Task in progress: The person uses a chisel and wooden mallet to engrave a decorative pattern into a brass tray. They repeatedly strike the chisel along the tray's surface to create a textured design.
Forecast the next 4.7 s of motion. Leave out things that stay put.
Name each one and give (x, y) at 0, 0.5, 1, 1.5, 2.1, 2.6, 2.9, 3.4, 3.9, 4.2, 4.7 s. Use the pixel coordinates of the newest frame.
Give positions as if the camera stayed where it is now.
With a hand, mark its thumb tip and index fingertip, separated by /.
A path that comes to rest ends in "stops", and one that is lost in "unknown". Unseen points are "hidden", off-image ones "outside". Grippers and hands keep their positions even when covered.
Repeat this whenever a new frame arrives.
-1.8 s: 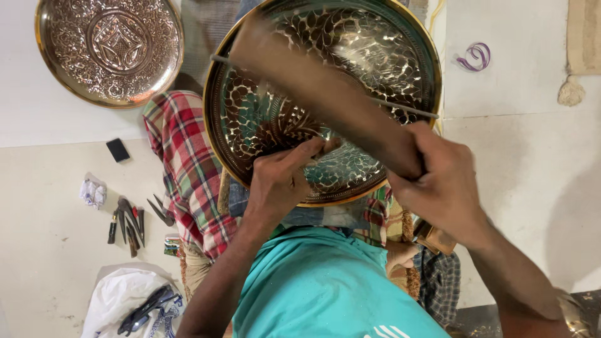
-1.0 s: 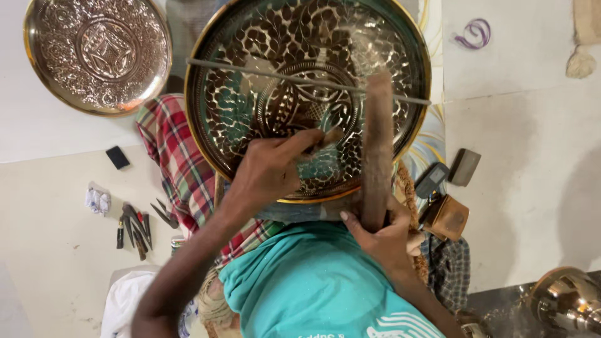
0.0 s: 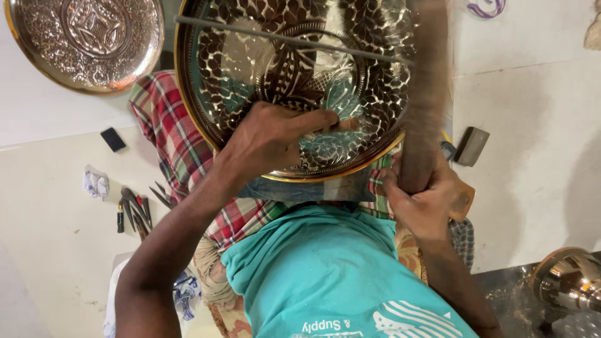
wooden mallet stick: (424, 94) (377, 106) (382, 124) (433, 130) (433, 121) (385, 128) (474, 148) (351, 102) (325, 133) (306, 108) (323, 133)
small metal chisel: (341, 125) (346, 128) (344, 133) (349, 138) (350, 135) (345, 133) (335, 135) (325, 150) (323, 149) (322, 148) (321, 160)
left hand: (296, 130)/(333, 117) (297, 135)/(334, 121) (296, 135)/(338, 124) (302, 137)/(342, 128) (301, 140)/(344, 122) (300, 139)/(338, 118) (330, 154)/(331, 125) (310, 155)/(324, 144) (313, 154)/(323, 150) (315, 153)/(323, 147) (309, 161)/(321, 148)
right hand: (391, 167)/(408, 153) (388, 181)/(402, 169) (387, 182)/(400, 167) (384, 175)/(399, 165) (382, 179)/(398, 168) (388, 189)/(396, 176) (385, 193)/(396, 180) (381, 174)/(395, 158) (429, 158)/(423, 134) (418, 155)/(419, 125) (428, 163)/(422, 138)

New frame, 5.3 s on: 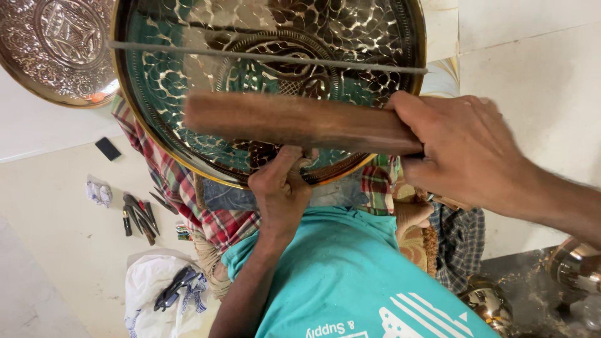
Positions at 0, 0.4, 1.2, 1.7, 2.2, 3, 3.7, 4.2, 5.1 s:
wooden mallet stick: (305, 123) (309, 118) (307, 80) (335, 87) (407, 173) (380, 136) (477, 148) (382, 151) (421, 169)
small metal chisel: (308, 155) (310, 154) (310, 148) (266, 138) (347, 161) (344, 160) (348, 163) (344, 164) (350, 176)
left hand: (292, 170)/(304, 142) (293, 169)/(304, 142) (292, 166)/(303, 138) (287, 154)/(285, 134) (316, 169)/(354, 149) (305, 163)/(357, 148) (311, 161)/(361, 152) (306, 165)/(361, 154) (320, 165)/(369, 165)
right hand: (414, 164)/(411, 127) (413, 165)/(409, 130) (406, 159)/(412, 137) (386, 164)/(396, 136) (353, 203)/(365, 196) (383, 186)/(393, 169) (380, 183)/(394, 170) (366, 176)/(384, 170) (371, 182)/(383, 174)

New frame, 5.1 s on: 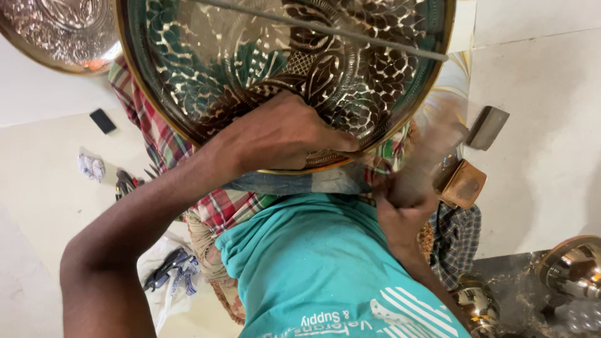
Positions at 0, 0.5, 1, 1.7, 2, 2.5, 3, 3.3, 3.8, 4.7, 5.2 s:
wooden mallet stick: (427, 155) (501, 173) (440, 140) (415, 152) (435, 141) (458, 173) (388, 134) (489, 145) (392, 132) (422, 140) (424, 122)
small metal chisel: (355, 155) (357, 154) (361, 151) (360, 151) (363, 146) (362, 146) (354, 146) (362, 148) (358, 149) (349, 129) (314, 116)
left hand: (325, 143)/(376, 145) (326, 148)/(370, 143) (309, 152)/(367, 135) (314, 153)/(364, 139) (315, 149)/(362, 132) (324, 149)/(364, 134) (336, 157)/(359, 135) (338, 161)/(359, 137) (337, 162)/(358, 136) (315, 134)/(349, 115) (288, 122)/(315, 102)
right hand: (375, 166)/(387, 158) (376, 168)/(388, 173) (364, 169)/(377, 164) (384, 182)/(397, 179) (378, 182)/(393, 173) (401, 179)/(419, 172) (392, 178)/(406, 166) (394, 180)/(411, 167) (384, 175)/(396, 169) (367, 171)/(389, 147) (372, 167)/(390, 157)

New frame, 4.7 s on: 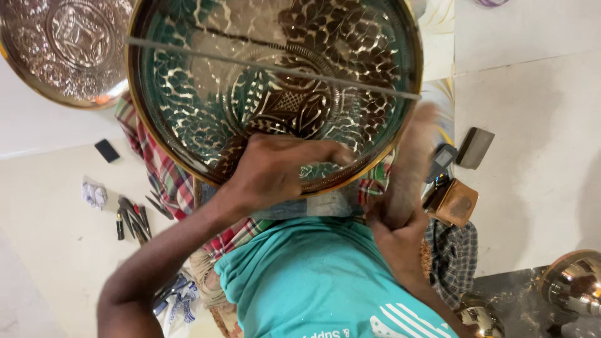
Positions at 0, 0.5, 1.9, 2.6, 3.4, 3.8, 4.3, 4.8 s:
wooden mallet stick: (411, 164) (412, 149) (301, 129) (312, 120) (319, 132) (355, 96) (346, 117) (347, 109)
small metal chisel: (344, 158) (311, 145) (295, 161) (304, 153) (313, 147) (317, 143) (323, 153) (324, 149)
left hand: (313, 162)/(344, 146) (288, 152)/(313, 134) (284, 156)/(307, 145) (285, 158)/(303, 146) (285, 152)/(311, 134) (286, 156)/(308, 135) (283, 163)/(317, 141) (281, 163)/(309, 146)
right hand: (362, 194)/(382, 171) (367, 190)/(383, 180) (396, 173)/(393, 145) (398, 180)/(405, 154) (403, 182)/(409, 153) (391, 169)/(408, 146) (366, 192)/(378, 171) (387, 188)/(398, 165)

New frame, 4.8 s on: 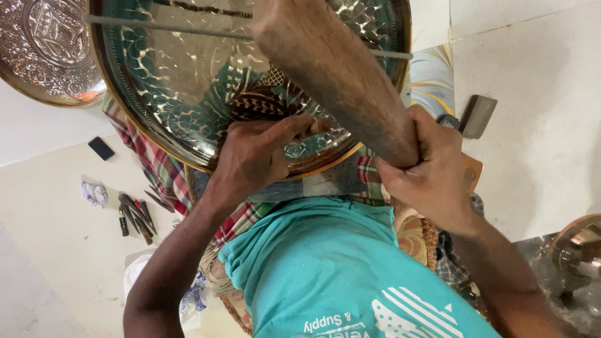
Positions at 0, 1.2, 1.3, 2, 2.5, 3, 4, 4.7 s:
wooden mallet stick: (338, 80) (338, 100) (342, 105) (350, 117) (449, 99) (386, 113) (429, 112) (425, 120)
small metal chisel: (317, 126) (317, 133) (318, 133) (326, 136) (335, 131) (321, 107) (346, 129) (347, 134)
left hand: (274, 145)/(301, 123) (280, 149)/(314, 122) (279, 152)/(313, 123) (282, 151)/(321, 123) (286, 149)/(323, 121) (286, 132)/(319, 103) (290, 138)/(345, 115) (292, 137)/(346, 118)
right hand: (385, 161)/(395, 136) (380, 162)/(390, 132) (382, 170)/(388, 141) (386, 173)/(394, 155) (384, 150)/(400, 137) (360, 168)/(374, 145) (373, 162)/(385, 150) (366, 158)/(381, 135)

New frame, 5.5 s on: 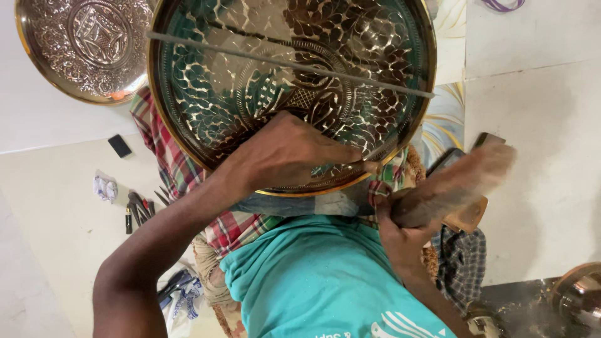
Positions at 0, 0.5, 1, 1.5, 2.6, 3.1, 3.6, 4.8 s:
wooden mallet stick: (454, 185) (436, 184) (404, 157) (418, 164) (408, 159) (478, 190) (419, 174) (490, 209)
small metal chisel: (362, 166) (369, 172) (369, 166) (372, 176) (369, 169) (370, 171) (372, 172) (376, 178)
left hand: (326, 161)/(363, 154) (322, 159)/(370, 160) (313, 158)/(369, 150) (326, 161)/(382, 162) (323, 159)/(377, 156) (322, 160)/(376, 159) (321, 156)/(378, 162) (326, 160)/(380, 165)
right hand: (378, 181)/(392, 171) (378, 185)/(388, 181) (376, 187)/(393, 166) (367, 189)/(386, 166) (380, 187)/(397, 175) (385, 188)/(399, 189) (383, 182)/(396, 183) (382, 186)/(395, 182)

